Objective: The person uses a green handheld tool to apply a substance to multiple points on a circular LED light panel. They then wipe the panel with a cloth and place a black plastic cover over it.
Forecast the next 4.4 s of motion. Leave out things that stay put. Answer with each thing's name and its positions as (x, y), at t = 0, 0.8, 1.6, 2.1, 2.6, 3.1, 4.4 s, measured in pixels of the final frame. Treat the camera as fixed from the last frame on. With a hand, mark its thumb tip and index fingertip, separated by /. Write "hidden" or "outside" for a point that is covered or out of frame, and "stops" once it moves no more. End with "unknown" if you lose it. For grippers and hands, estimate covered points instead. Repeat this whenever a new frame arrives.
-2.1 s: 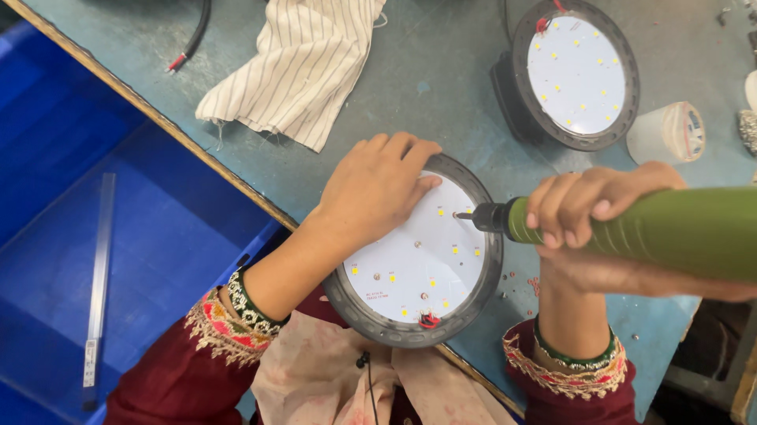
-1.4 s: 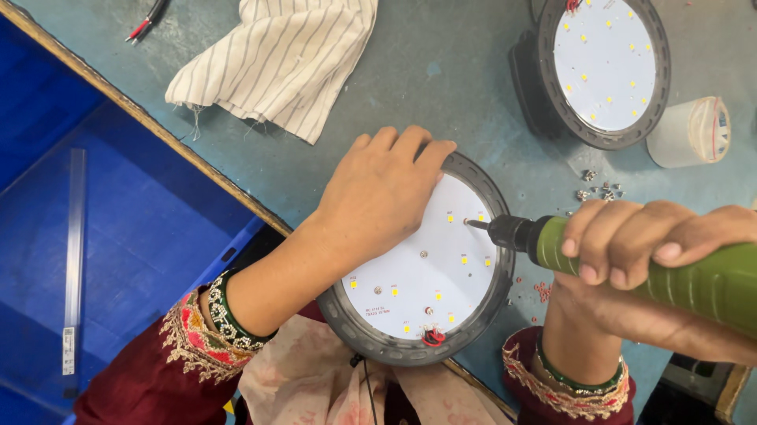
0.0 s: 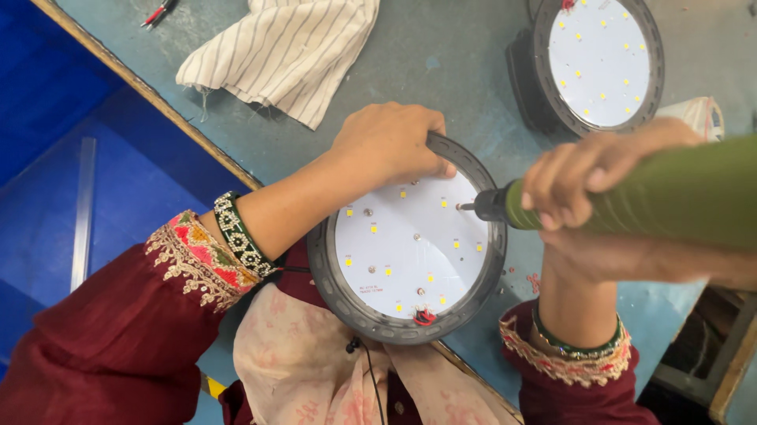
green electric screwdriver: (627, 198) (694, 242) (657, 342) (612, 349) (603, 353) (618, 346) (611, 364)
round LED light panel in black housing: (408, 237) (415, 245) (446, 241) (465, 235) (425, 235) (484, 220) (466, 245)
left hand: (448, 175)/(434, 144) (447, 217)/(456, 201) (464, 196)/(467, 187) (474, 226)/(484, 197) (456, 327)/(484, 288) (521, 253)/(532, 181) (421, 245)/(422, 211)
right hand: outside/(604, 191) outside/(645, 239) (649, 358)/(688, 349) (609, 357)/(637, 365) (599, 363)/(629, 373) (607, 358)/(647, 370) (616, 383)/(634, 387)

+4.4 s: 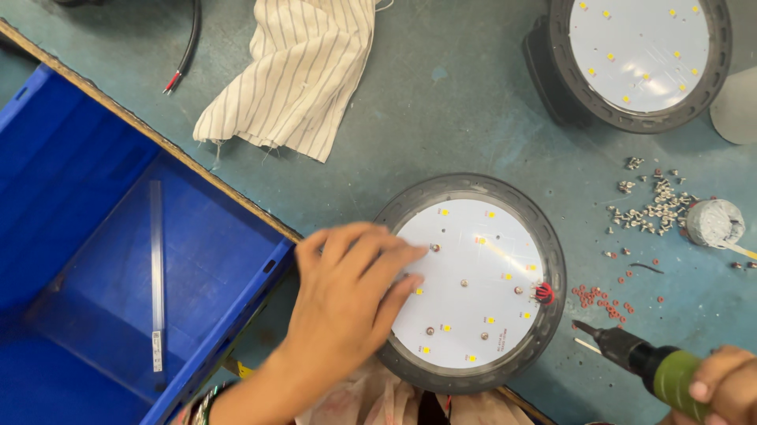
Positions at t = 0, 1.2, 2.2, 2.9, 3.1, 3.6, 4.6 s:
green electric screwdriver: (686, 380) (681, 393) (643, 274) (622, 262) (616, 251) (618, 234) (598, 207)
round LED light panel in black housing: (464, 283) (477, 290) (454, 291) stops
left hand: (415, 285)/(411, 249) (448, 235)/(450, 226) (433, 246)/(440, 224) (424, 226)/(442, 219) stops
right hand: (694, 404)/(719, 408) outside outside/(653, 267) outside/(622, 246) outside/(625, 234) outside/(636, 213) outside/(590, 193)

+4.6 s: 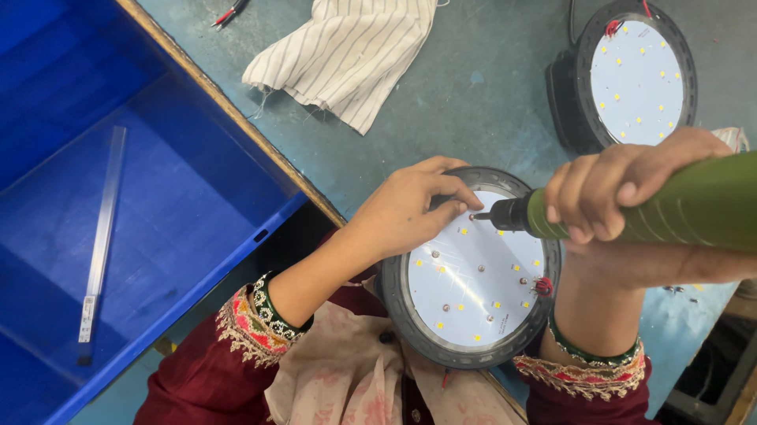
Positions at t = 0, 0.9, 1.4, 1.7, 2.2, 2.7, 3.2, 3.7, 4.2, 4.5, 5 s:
green electric screwdriver: (639, 208) (706, 300) (714, 310) (715, 316) (657, 272) (644, 245) (640, 224) (659, 215) (718, 271) (711, 292) (693, 245)
round LED light panel in black housing: (472, 268) (479, 274) (489, 270) (492, 272) (475, 266) (474, 262) (473, 261) (479, 266) (474, 245) stops
left hand: (462, 209)/(476, 204) (472, 217)/(468, 209) (472, 225)/(478, 210) (476, 220)/(485, 190) (468, 218)/(460, 183) (466, 212)/(460, 182) (465, 204)/(461, 182) (465, 200)/(466, 181) (468, 189)/(460, 152) stops
right hand: outside/(635, 195) (696, 332)/outside (714, 340)/outside outside/(731, 322) outside/(649, 265) outside/(637, 237) outside/(627, 220) outside/(626, 193) outside/(703, 258) outside/(664, 283) outside/(638, 236)

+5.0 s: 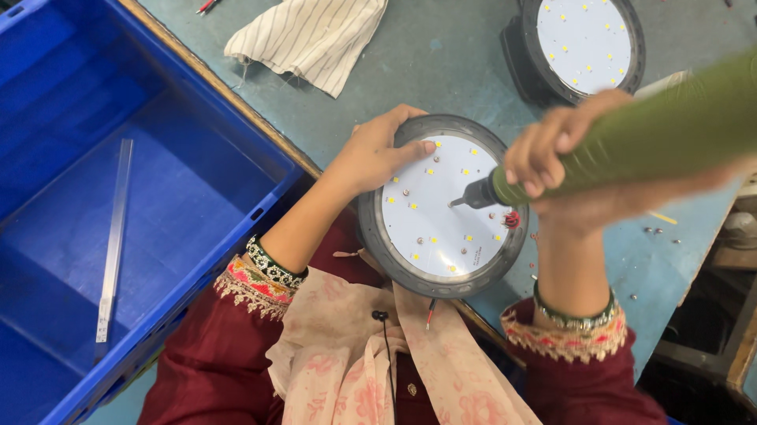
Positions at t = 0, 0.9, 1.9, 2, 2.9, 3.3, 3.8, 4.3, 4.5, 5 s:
green electric screwdriver: (615, 144) (690, 200) (652, 162) (650, 202) (640, 206) (628, 271) (612, 259) (606, 218) (589, 213) (552, 166)
right hand: outside/(567, 144) outside/(650, 211) outside/(599, 185) outside/(608, 192) outside/(613, 204) outside/(625, 262) outside/(594, 253) outside/(574, 225) outside/(548, 218) (731, 232)/(532, 171)

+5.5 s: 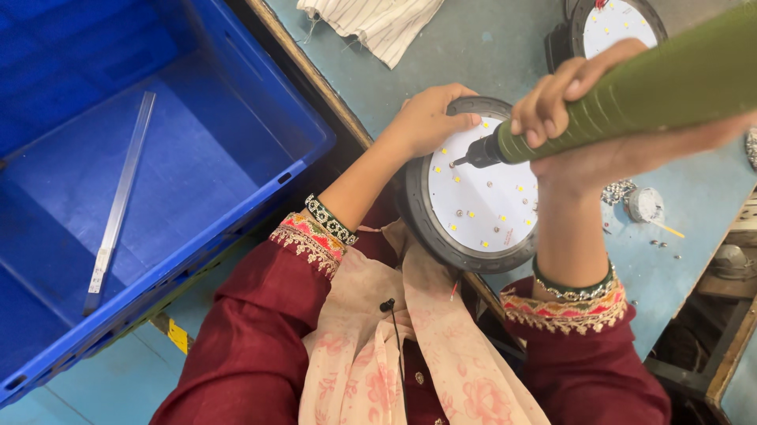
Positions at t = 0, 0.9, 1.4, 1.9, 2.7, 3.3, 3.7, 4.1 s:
green electric screwdriver: (609, 104) (627, 105) (712, 273) (717, 361) (682, 364) (681, 352) (659, 334) (714, 339)
round LED light panel in black housing: (479, 184) (479, 191) (477, 162) (541, 222) (512, 219) (522, 217) (533, 214) (538, 213)
left hand: (477, 121)/(475, 100) (476, 120)/(470, 109) (428, 170)/(398, 128) (506, 221)/(506, 194) (534, 171)/(530, 126) (545, 165)/(545, 119) (545, 164)/(552, 113) (545, 169)/(548, 122)
right hand: outside/(580, 108) outside/(577, 123) outside/(721, 260) outside/(740, 361) outside/(714, 365) (743, 386)/(698, 366) (720, 381)/(683, 377) outside/(744, 359)

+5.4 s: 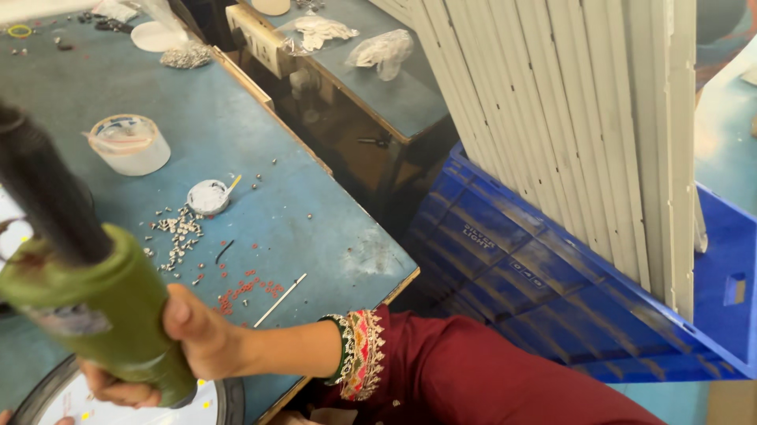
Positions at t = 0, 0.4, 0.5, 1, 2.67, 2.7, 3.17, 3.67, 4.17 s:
green electric screwdriver: (104, 307) (100, 311) (93, 303) (250, 333) (290, 333) (291, 333) (279, 294) (186, 261) (188, 260)
round LED light panel in black housing: hidden (114, 421) outside outside outside outside outside outside outside
right hand: (191, 307)/(115, 369) (185, 317)/(111, 362) (207, 306)/(117, 369) (323, 300)/(236, 329) unknown

